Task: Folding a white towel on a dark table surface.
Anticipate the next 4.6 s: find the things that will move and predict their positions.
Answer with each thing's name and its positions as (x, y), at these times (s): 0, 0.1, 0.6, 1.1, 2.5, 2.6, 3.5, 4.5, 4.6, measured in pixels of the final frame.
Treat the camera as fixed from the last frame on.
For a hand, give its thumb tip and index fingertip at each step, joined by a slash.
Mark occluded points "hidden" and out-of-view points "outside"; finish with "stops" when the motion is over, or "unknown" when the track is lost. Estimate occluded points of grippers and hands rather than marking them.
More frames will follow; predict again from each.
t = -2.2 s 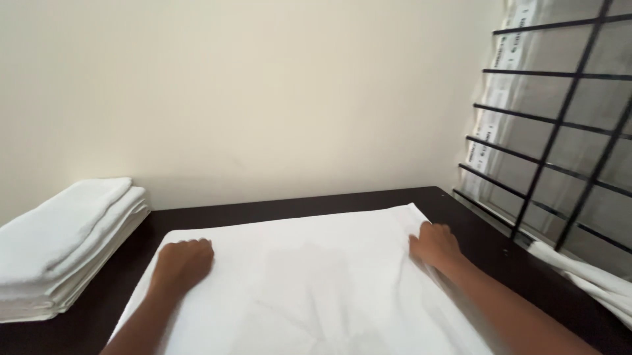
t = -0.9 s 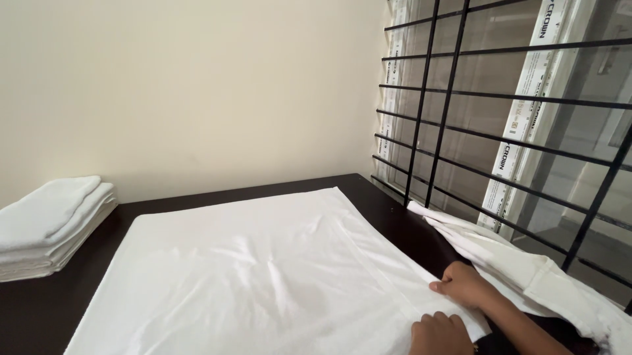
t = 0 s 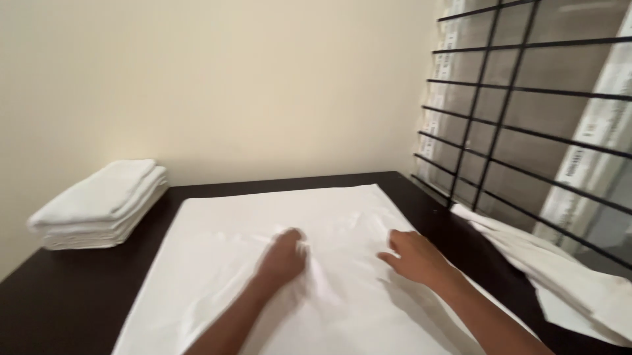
left hand: (306, 252)/(305, 244) (264, 256)/(255, 240) (212, 277)/(197, 257) (197, 265)/(168, 261) (200, 239)/(190, 225) (207, 235)/(193, 224) (292, 232)/(291, 218) (199, 222)/(189, 211) (208, 217)/(198, 203)
right hand: (381, 257)/(397, 250) (341, 255)/(350, 244) (319, 242)/(324, 226) (377, 228)/(383, 216) (387, 225)/(402, 211) (369, 223)/(388, 207) (310, 231)/(314, 213) (383, 206)/(396, 196) (372, 205)/(385, 192)

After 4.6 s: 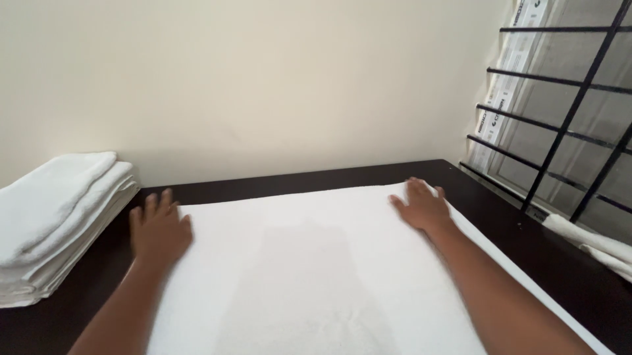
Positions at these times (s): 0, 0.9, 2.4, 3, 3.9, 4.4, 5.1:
white towel: (321, 278) (321, 278) (320, 311) (321, 298) (314, 285) (320, 289) (320, 289)
left hand: (195, 218)/(183, 201) (227, 235)/(224, 230) outside outside outside outside outside
right hand: (391, 199)/(406, 182) (351, 242)/(361, 215) outside outside/(558, 339) outside outside (510, 322)/(517, 280)

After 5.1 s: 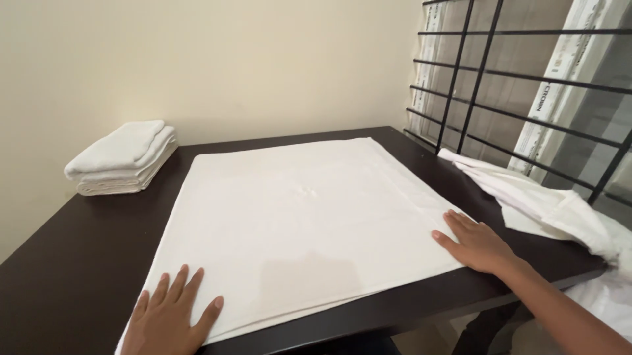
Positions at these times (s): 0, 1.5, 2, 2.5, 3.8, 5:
white towel: (301, 219) (301, 219) (301, 219) (301, 219) (294, 223) (292, 210)
left hand: (219, 297)/(194, 271) (249, 218)/(244, 197) (202, 207)/(192, 197) (285, 193)/(283, 182) (168, 179)/(161, 184) (232, 180)/(234, 176)
right hand: (433, 236)/(444, 212) (355, 207)/(370, 189) (393, 183)/(408, 173) (315, 182)/(324, 169) (366, 163)/(369, 155) (258, 189)/(257, 150)

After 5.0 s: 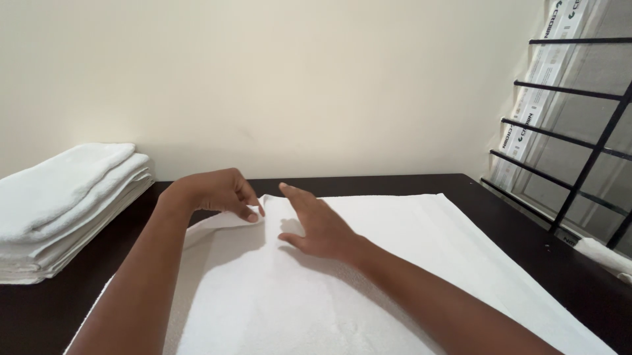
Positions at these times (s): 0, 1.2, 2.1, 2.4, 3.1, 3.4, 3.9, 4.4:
white towel: (331, 286) (324, 284) (325, 282) (325, 287) (326, 281) (323, 278) (318, 276) (316, 277)
left hand: (251, 222)/(254, 216) (221, 179)/(210, 178) (174, 170)/(168, 174) (185, 205)/(178, 203) (161, 179)/(158, 179) (149, 171)/(149, 173) (146, 162)/(136, 166) (149, 169)/(136, 173)
right hand: (283, 236)/(286, 185) (316, 222)/(315, 217) (372, 210)/(370, 199) (361, 225)/(362, 213) (373, 214)/(363, 205) (390, 209)/(377, 205) (390, 200)/(389, 196) (416, 212)/(400, 204)

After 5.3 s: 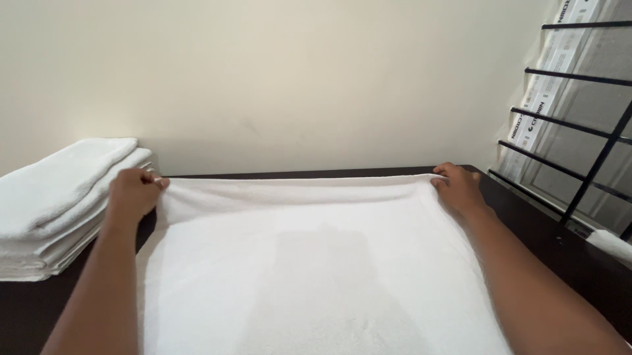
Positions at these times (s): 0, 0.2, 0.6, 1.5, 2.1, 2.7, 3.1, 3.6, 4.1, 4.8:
white towel: (321, 274) (321, 277) (327, 278) (319, 277) (319, 278) (328, 276) (328, 276) (328, 276) (328, 276) (340, 286)
left hand: (169, 182)/(157, 187) (171, 193)/(164, 197) (244, 206)/(236, 199) (197, 204)/(203, 199) (197, 202)/(197, 200) (271, 215)/(271, 197) (210, 207)/(199, 194) (213, 238)/(206, 239) (177, 344)/(171, 308) outside
right hand: (432, 183)/(434, 173) (435, 186)/(441, 177) (379, 204)/(388, 186) (412, 194)/(412, 192) (415, 192)/(412, 192) (347, 208)/(349, 193) (400, 198)/(411, 184) (391, 211)/(391, 199) (401, 271)/(400, 257) outside

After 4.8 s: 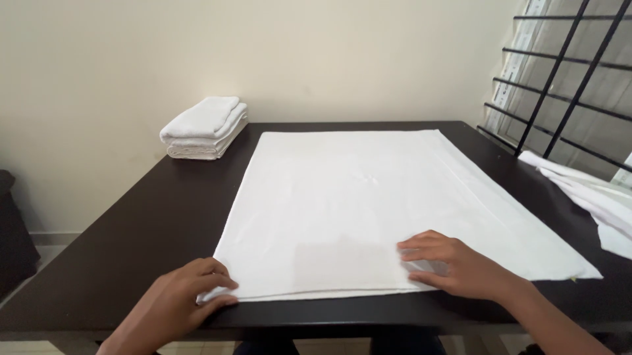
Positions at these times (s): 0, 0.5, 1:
left hand: (239, 306)/(236, 289) (215, 297)/(215, 288) (216, 287)/(206, 282)
right hand: (410, 279)/(397, 260) (301, 301)/(304, 284) (307, 276)/(309, 273)

